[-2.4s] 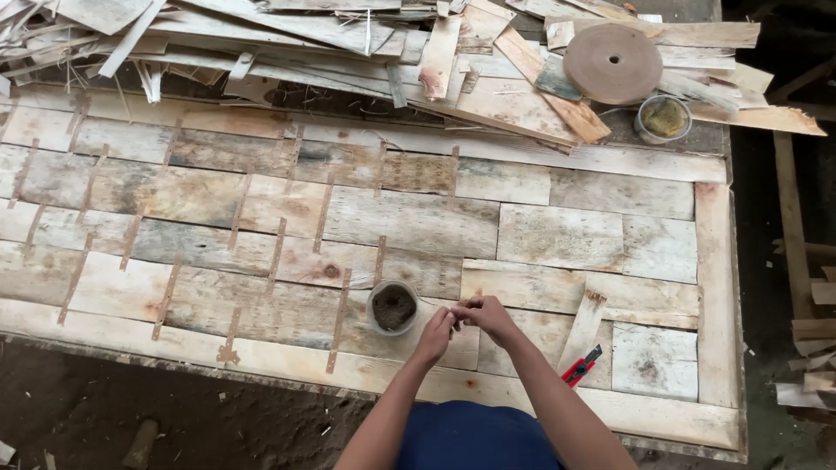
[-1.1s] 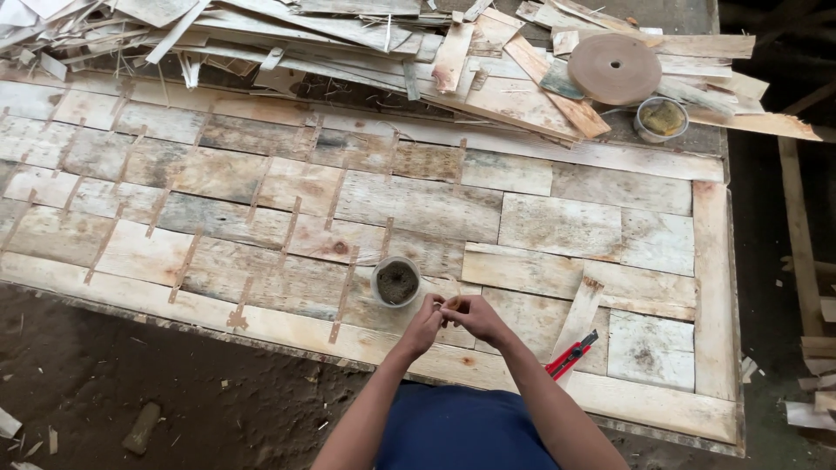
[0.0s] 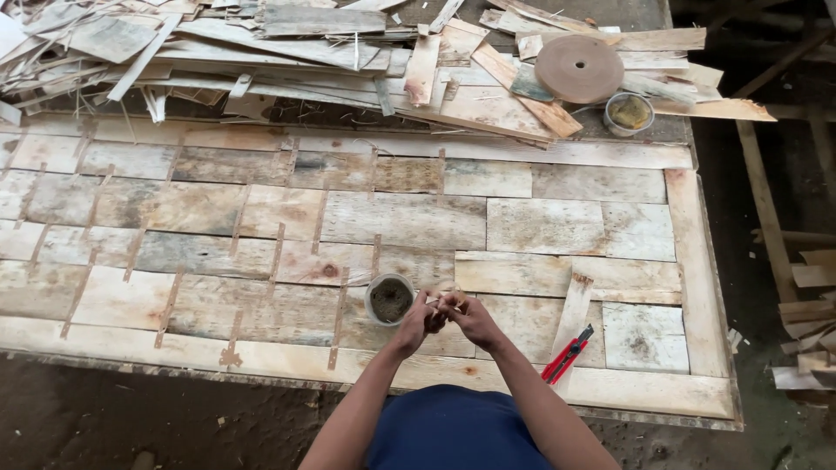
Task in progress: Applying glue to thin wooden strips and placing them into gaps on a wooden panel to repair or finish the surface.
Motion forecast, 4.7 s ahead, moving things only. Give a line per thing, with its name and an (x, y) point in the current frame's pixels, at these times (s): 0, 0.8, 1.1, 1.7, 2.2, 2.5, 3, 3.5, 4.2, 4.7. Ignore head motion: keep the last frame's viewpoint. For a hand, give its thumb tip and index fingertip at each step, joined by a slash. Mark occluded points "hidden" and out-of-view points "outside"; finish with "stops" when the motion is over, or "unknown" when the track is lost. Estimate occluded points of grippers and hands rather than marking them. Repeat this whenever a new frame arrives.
strip of brown gummed tape: (439, 303) (429, 295) (444, 282) (414, 272) (361, 274) (375, 292) stops
left hand: (433, 314)/(437, 299) (349, 307)/(344, 297) (358, 301)/(354, 302) (364, 300)/(363, 292) (368, 310)/(370, 311) (378, 317)/(380, 312) (391, 331)/(394, 297) (391, 333)/(392, 294) (389, 333)/(387, 295) (395, 334)/(394, 294)
right hand: (438, 307)/(437, 308) (439, 297)/(443, 290) (442, 291)/(449, 284) (401, 273)/(411, 267) (364, 279)/(375, 277) (392, 302)/(394, 299) (396, 300)/(398, 298) (396, 298)/(395, 298) (390, 301)/(392, 309) (394, 295)/(396, 307)

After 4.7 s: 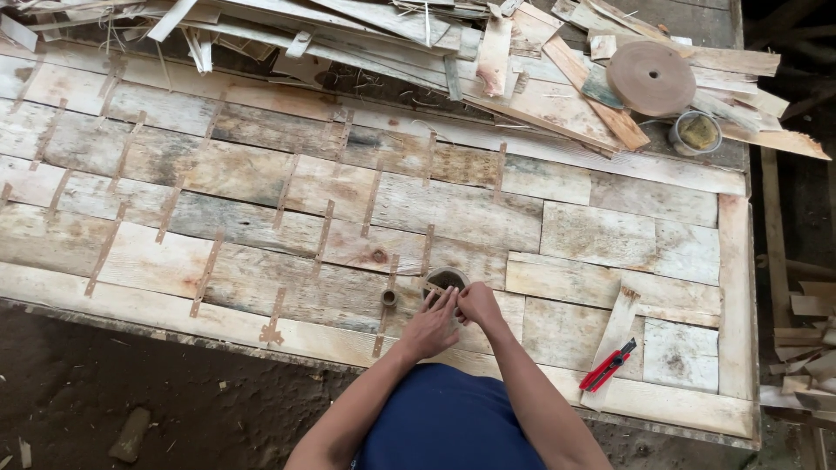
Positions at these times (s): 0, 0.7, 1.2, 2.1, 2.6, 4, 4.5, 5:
strip of brown gummed tape: (438, 289) (437, 287) (439, 287) (461, 301) (478, 302) (549, 308) (543, 305) (541, 296)
left hand: (459, 334)/(458, 293) (455, 332)/(453, 291) (447, 327)/(451, 291) (446, 325)/(451, 289) (451, 323)/(453, 292) (546, 313)/(547, 293) (542, 304)/(534, 285) (537, 300)/(528, 281)
right hand: (455, 293)/(453, 305) (456, 298)/(457, 303) (462, 301)/(462, 306) (482, 309)/(482, 313) (504, 310)/(505, 315) (550, 309)/(556, 311) (548, 308)/(546, 294) (545, 299)/(544, 286)

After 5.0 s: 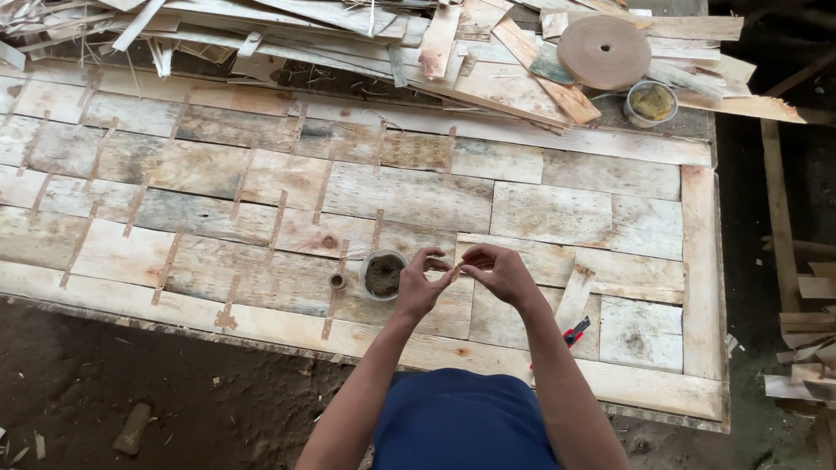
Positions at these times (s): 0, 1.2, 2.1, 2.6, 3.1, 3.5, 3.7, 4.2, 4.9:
left hand: (456, 273)/(447, 255) (449, 284)/(450, 264) (451, 293)/(451, 270) (457, 299)/(444, 282) (457, 296)/(445, 286) (451, 290)/(439, 285) stops
right hand: (459, 272)/(460, 259) (462, 271)/(472, 255) (470, 266)/(480, 250) (479, 228)/(487, 217) (463, 233)/(467, 219) stops

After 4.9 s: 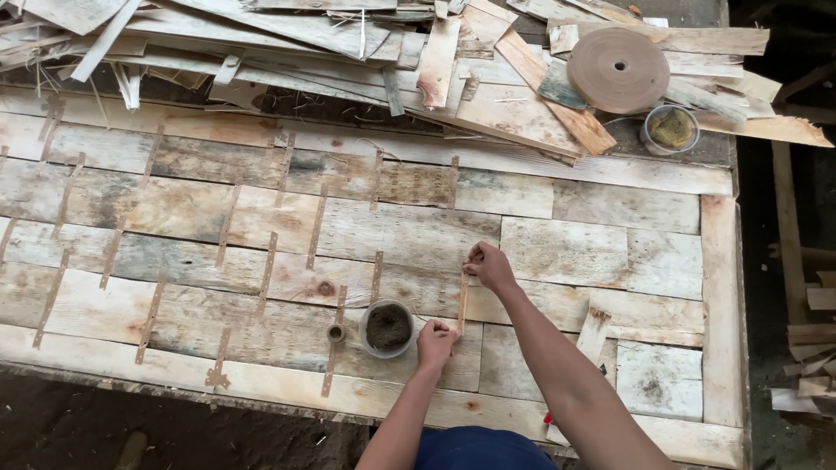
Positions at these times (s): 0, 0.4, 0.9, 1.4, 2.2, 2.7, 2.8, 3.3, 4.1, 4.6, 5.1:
right hand: (464, 271)/(467, 260) (463, 271)/(468, 260) (464, 267)/(473, 262) (468, 269)/(471, 263) (485, 313)/(470, 284) (488, 304)/(468, 274) (485, 300)/(467, 274) (484, 308)/(461, 292) (484, 304)/(463, 285) (491, 317)/(469, 308) (487, 318)/(460, 297)

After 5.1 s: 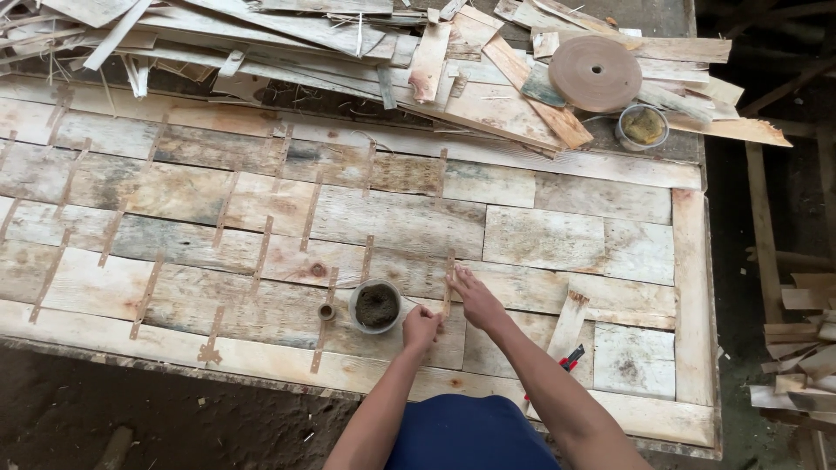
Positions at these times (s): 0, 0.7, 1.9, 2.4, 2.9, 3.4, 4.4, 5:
left hand: (442, 318)/(436, 319) (438, 314)/(444, 290) (443, 322)/(446, 301) stops
right hand: (471, 298)/(446, 277) (469, 300)/(444, 288) (469, 305)/(446, 286) (473, 306)/(446, 288) (473, 309)/(445, 286) (468, 310)/(450, 303) (449, 295)/(448, 273) (448, 293)/(447, 265)

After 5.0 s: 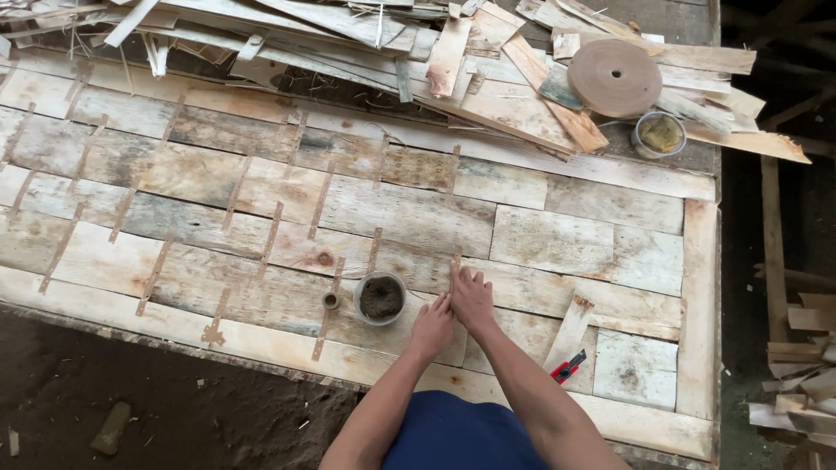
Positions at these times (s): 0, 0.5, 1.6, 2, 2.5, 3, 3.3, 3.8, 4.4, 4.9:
red utility knife: (564, 371) (564, 371) (564, 371) (564, 371) (564, 371) (566, 381) (565, 382) (615, 383) (635, 374) (617, 390)
pale wood veneer strip with a dark end: (568, 337) (568, 337) (568, 337) (568, 337) (568, 337) (574, 353) (575, 353) (630, 350) (637, 349) (625, 362)
left hand: (450, 323)/(454, 305) (451, 321)/(455, 301) (449, 329)/(455, 305) (450, 330)/(454, 305) (446, 325)/(453, 308) (448, 327)/(454, 313) (447, 336)/(452, 323) (446, 340)/(451, 326) (442, 344)/(442, 346) (377, 346)/(365, 366)
right hand: (453, 292)/(454, 263) (459, 294)/(453, 264) (458, 308)/(448, 285) (461, 320)/(450, 299) (532, 341)/(550, 335) (532, 366)/(572, 375) (541, 371)/(570, 376) (591, 373)/(618, 379) (600, 352)/(619, 348) (453, 314)/(450, 313)

